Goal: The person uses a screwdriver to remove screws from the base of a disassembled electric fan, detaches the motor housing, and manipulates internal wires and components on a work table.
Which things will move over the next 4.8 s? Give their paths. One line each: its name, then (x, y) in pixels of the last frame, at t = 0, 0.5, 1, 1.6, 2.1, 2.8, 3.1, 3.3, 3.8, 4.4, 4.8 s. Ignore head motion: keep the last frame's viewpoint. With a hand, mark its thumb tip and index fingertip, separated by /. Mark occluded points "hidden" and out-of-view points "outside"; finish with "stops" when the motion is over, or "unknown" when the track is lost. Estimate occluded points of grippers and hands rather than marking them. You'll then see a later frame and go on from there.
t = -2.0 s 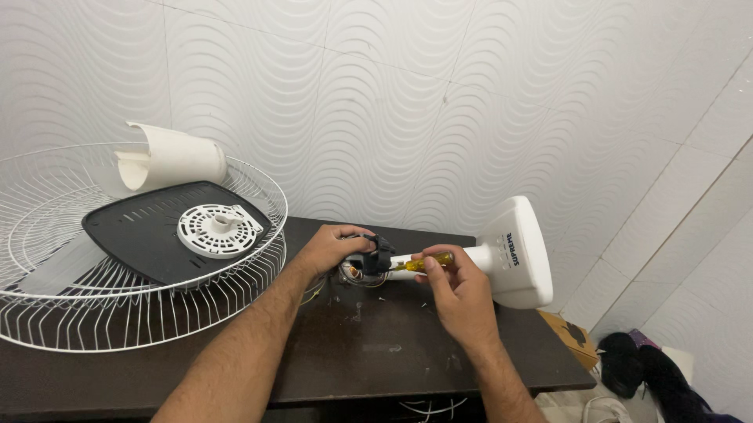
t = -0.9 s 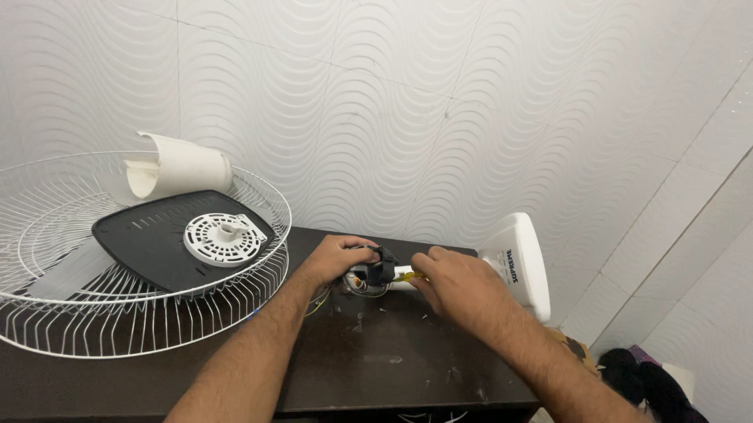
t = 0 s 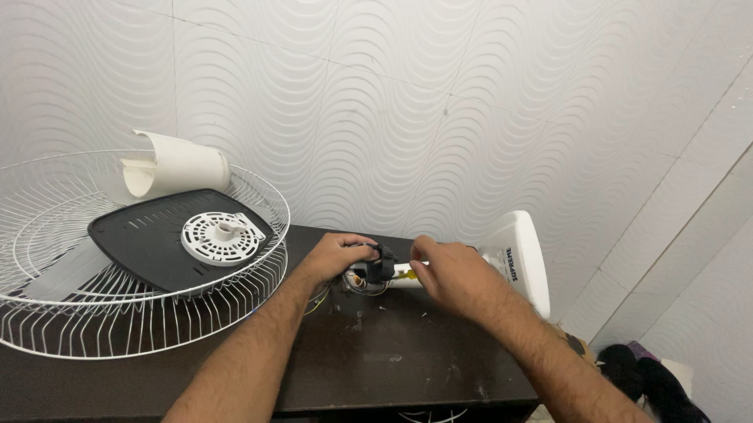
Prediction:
yellow-handled screwdriver: (411, 274) (415, 275) (405, 280) (408, 286) (407, 295) (407, 307) (415, 314) (420, 317) (434, 327) (431, 293) (454, 270)
white fan stand with motor: (485, 258) (485, 260) (482, 264) (477, 265) (458, 265) (457, 266) (444, 260) (453, 261) (458, 262) (457, 270) (470, 269)
black plastic motor housing piece: (380, 266) (381, 266) (383, 266) (384, 269) (383, 273) (389, 281) (379, 284) (389, 287) (387, 291) (377, 263) (380, 261)
left hand: (372, 256)/(376, 251) (372, 257)/(376, 251) (374, 256)/(379, 251) (376, 260)/(380, 251) (375, 263)/(381, 252) (379, 275)/(389, 255) (378, 276)/(383, 253) (381, 280)/(386, 257) (378, 285)/(383, 256) (370, 254)/(377, 244) (373, 252)/(376, 244)
right hand: (415, 269)/(420, 260) (413, 280)/(419, 267) (405, 281)/(421, 280) (405, 292)/(416, 273) (406, 294)/(430, 310) (417, 308)/(430, 324) (411, 318)/(432, 317) (410, 320)/(432, 326) (429, 334)/(432, 338) (434, 290)/(433, 284) (436, 266)/(432, 273)

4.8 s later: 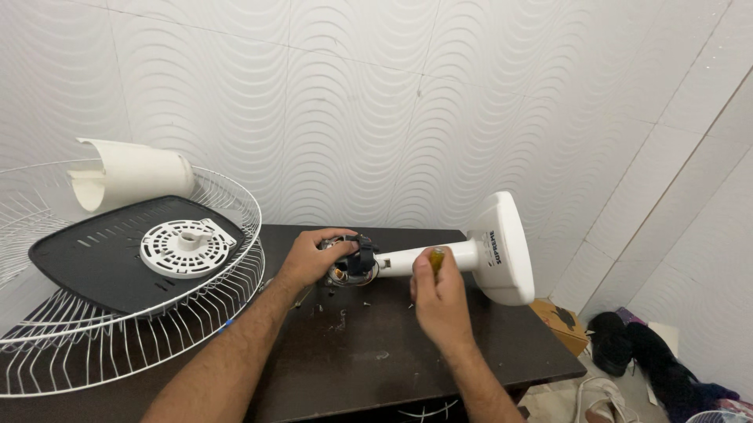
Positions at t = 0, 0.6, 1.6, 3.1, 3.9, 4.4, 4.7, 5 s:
yellow-handled screwdriver: (435, 260) (388, 270) (409, 287) (394, 270) (396, 268) (390, 276) (386, 280) (385, 281)
white fan stand with motor: (453, 256) (441, 254) (438, 256) (465, 247) (475, 244) (461, 250) (458, 253) (456, 254)
right hand: (416, 258)/(413, 265) (366, 264)/(371, 270) (414, 287)/(413, 280) (400, 258)/(416, 270) (392, 276)/(398, 255) (387, 286)/(408, 275) (388, 285)/(400, 273) (383, 289)/(398, 269)

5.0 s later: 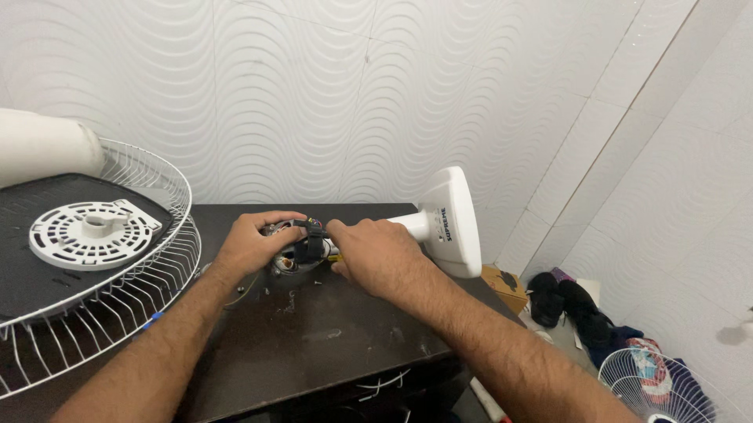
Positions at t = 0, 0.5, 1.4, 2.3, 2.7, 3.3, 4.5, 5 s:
yellow-handled screwdriver: (333, 257) (345, 266) (365, 279) (333, 266) (334, 266) (334, 263) stops
white fan stand with motor: (406, 227) (392, 229) (389, 230) (384, 227) (383, 230) (385, 228) stops
right hand: (331, 265)/(347, 244) (331, 271)/(358, 270) (339, 291)/(360, 294) (309, 267)/(315, 266) (312, 268)/(316, 265) (308, 264)/(315, 264) (306, 255)/(314, 256) (311, 256)/(317, 256)

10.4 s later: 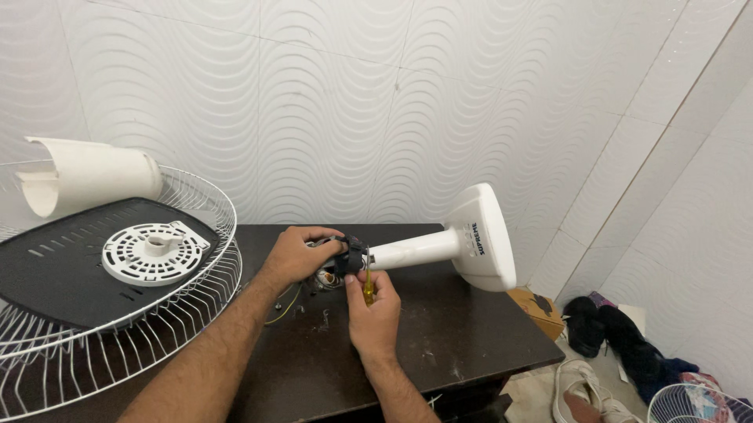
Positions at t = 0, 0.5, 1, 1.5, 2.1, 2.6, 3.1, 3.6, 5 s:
yellow-handled screwdriver: (368, 283) (372, 283) (373, 286) (379, 292) (394, 298) (409, 283) (411, 278) (411, 277) (421, 273)
white fan stand with motor: (420, 249) (418, 243) (412, 238) (405, 238) stops
black plastic motor housing piece: (349, 257) (353, 257) (357, 265) (362, 282) (378, 306) (392, 294) (389, 281) (391, 277) (403, 269)
left hand: (340, 247)/(342, 240) (345, 247)/(343, 239) (349, 255)/(344, 242) (351, 273)/(344, 249) (354, 276)/(354, 257) (351, 284)/(352, 257) (371, 290)/(363, 261) (381, 295)/(373, 264) (388, 275)/(386, 264)
right hand: (350, 276)/(353, 281) (357, 274)/(358, 272) (359, 280)/(360, 284) (351, 301)/(366, 280) (382, 308)/(384, 288) (393, 287)/(396, 295) (397, 280)/(396, 288) (398, 277)/(395, 286) (411, 276)/(406, 281)

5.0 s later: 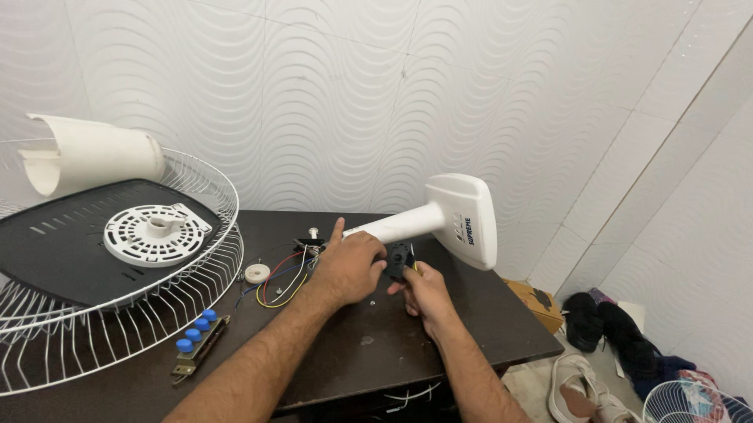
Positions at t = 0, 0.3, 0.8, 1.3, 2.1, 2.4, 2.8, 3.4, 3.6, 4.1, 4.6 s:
black plastic motor housing piece: (398, 261) (409, 259) (386, 276) (383, 270) stops
left hand: (383, 266)/(381, 256) (386, 323)/(389, 294) (375, 314)/(371, 276) (378, 309)/(373, 277) (373, 302)/(370, 280) (372, 301)/(370, 280) (371, 300)/(370, 281) (370, 302)/(369, 283) (372, 302)/(370, 282) (372, 301)/(370, 283) (376, 306)/(372, 282)

